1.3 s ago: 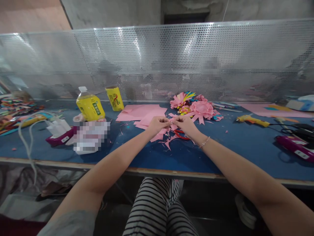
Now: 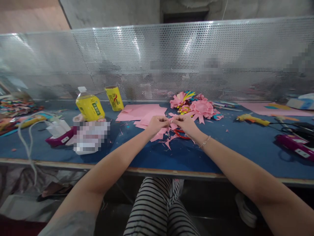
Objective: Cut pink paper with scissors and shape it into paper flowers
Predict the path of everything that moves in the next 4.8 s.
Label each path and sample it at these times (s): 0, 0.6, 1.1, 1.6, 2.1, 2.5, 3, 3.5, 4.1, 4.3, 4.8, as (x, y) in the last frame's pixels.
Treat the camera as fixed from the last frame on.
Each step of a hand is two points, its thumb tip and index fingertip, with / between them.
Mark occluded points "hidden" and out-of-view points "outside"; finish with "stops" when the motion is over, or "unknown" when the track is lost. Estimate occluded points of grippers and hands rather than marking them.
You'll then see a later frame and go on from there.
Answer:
left hand: (172, 122)/(170, 122) (171, 117)/(169, 123) (173, 119)/(169, 125) (169, 120)/(165, 117) (170, 120)/(168, 120) (170, 120)/(169, 120) (168, 121)/(169, 119) (173, 122)/(170, 121) (169, 122)/(169, 118) stops
right hand: (172, 120)/(172, 122) (171, 119)/(174, 123) (172, 119)/(174, 121) (176, 119)/(174, 116) (173, 122)/(173, 119) (171, 122)/(173, 124) (171, 122)/(173, 126) (171, 123)/(175, 125) (174, 121)/(174, 120) stops

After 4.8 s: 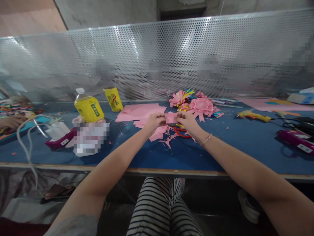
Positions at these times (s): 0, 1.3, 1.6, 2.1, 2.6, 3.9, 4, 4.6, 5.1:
left hand: (167, 119)/(166, 118) (154, 105)/(167, 105) (169, 119)/(169, 114) (167, 118)/(167, 112) (168, 120)/(170, 112) (171, 122)/(169, 120) (170, 122)/(170, 119) (171, 124)/(170, 120) (172, 125)/(170, 121)

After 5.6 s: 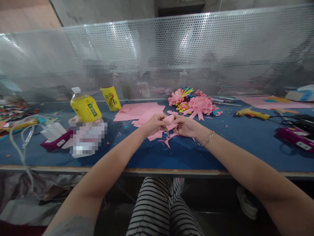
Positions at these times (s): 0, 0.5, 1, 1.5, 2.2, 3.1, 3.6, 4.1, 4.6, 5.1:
left hand: (171, 124)/(168, 122) (172, 124)/(169, 121) (174, 121)/(174, 119) (171, 118)/(171, 115) (170, 116)/(170, 116) (171, 117)/(170, 118) stops
right hand: (172, 123)/(173, 119) (174, 123)/(174, 120) (175, 121)/(176, 117) (172, 119)/(174, 117) (171, 120)/(173, 121) (171, 119)/(173, 117) (171, 117)/(172, 118) stops

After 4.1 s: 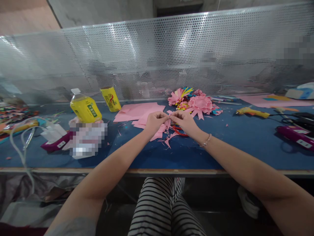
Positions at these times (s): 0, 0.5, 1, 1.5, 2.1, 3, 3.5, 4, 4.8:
right hand: (170, 117)/(172, 118) (170, 117)/(171, 116) (170, 116)/(171, 118) (171, 116)/(172, 119) (171, 116)/(172, 118) (176, 111)/(173, 114) (173, 115)/(173, 117) (169, 120)/(167, 120) (176, 117)/(171, 115)

